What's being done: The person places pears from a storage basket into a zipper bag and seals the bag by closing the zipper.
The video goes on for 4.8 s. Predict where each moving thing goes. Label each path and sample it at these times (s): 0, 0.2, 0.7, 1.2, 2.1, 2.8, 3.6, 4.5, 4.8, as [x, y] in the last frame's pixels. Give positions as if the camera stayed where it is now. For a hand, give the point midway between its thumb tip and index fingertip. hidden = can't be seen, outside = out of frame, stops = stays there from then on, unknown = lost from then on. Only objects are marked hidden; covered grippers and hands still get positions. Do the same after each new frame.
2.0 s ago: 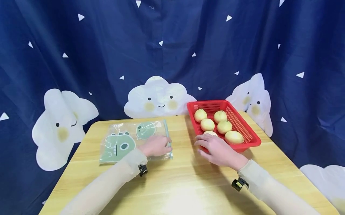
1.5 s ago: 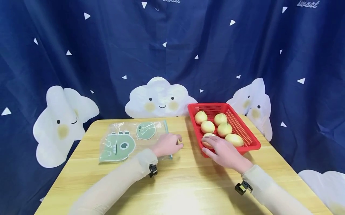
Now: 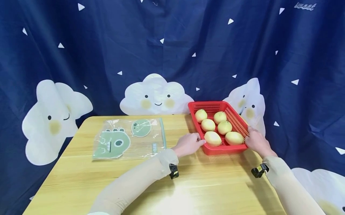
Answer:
left hand: [203, 143] [205, 144] [206, 143] [206, 143] [205, 142] [172, 141] [162, 138] stops
right hand: [247, 131] [249, 132] [251, 134] [251, 134] [250, 131] [231, 127] [189, 130] [168, 130] [169, 133]

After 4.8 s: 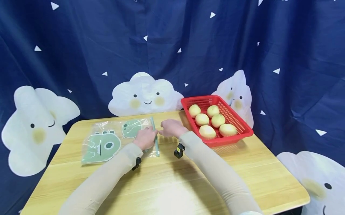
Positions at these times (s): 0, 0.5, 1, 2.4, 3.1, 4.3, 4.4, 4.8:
left hand: [153, 137] [152, 137] [153, 135] [144, 123] [145, 128] [147, 132] stops
right hand: [160, 131] [159, 131] [152, 131] [151, 138] [150, 139] [152, 140] [153, 141] [153, 136]

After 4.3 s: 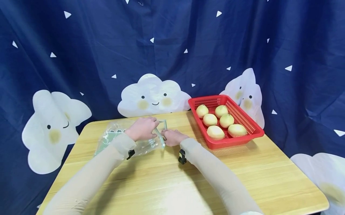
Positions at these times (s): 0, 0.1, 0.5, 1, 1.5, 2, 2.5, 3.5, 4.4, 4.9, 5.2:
pale yellow oval pear: [216, 133] [216, 133] [216, 133] [216, 133] [216, 133] [216, 133] [216, 133] [215, 133] [210, 116] [194, 114] [183, 119]
right hand: [160, 141] [161, 141] [160, 136] [172, 125] [191, 116] [202, 122] [206, 128] [210, 133] [203, 114] [187, 112] [176, 118]

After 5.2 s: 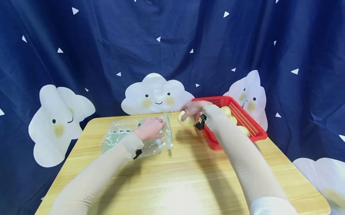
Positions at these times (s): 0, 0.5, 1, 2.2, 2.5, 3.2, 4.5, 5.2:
pale yellow oval pear: [187, 119] [174, 128] [170, 132] hidden hidden hidden hidden hidden
right hand: [180, 118] [169, 126] [164, 129] [168, 125] [174, 119] [190, 107] [206, 116] [208, 120]

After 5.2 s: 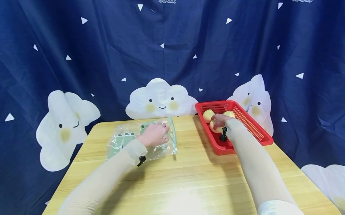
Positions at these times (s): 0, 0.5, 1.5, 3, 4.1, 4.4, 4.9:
pale yellow round pear: [216, 126] [216, 126] [215, 123] [193, 118] [168, 129] hidden hidden
right hand: [212, 124] [213, 126] [211, 122] [188, 117] [164, 133] [161, 134] [164, 134]

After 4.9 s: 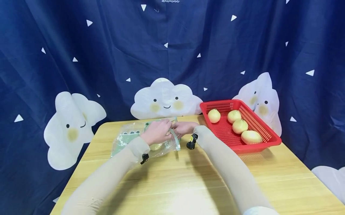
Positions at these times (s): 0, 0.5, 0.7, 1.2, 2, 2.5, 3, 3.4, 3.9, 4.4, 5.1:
pale yellow round pear: [214, 116] [214, 116] [214, 116] [214, 116] [212, 117] [212, 117] [215, 121] [215, 123] [215, 125] [218, 126] [218, 119]
right hand: [168, 134] [184, 117] [191, 109] [204, 107] [208, 111] [210, 113] [213, 119] [211, 119] [212, 123] [214, 125] [215, 119]

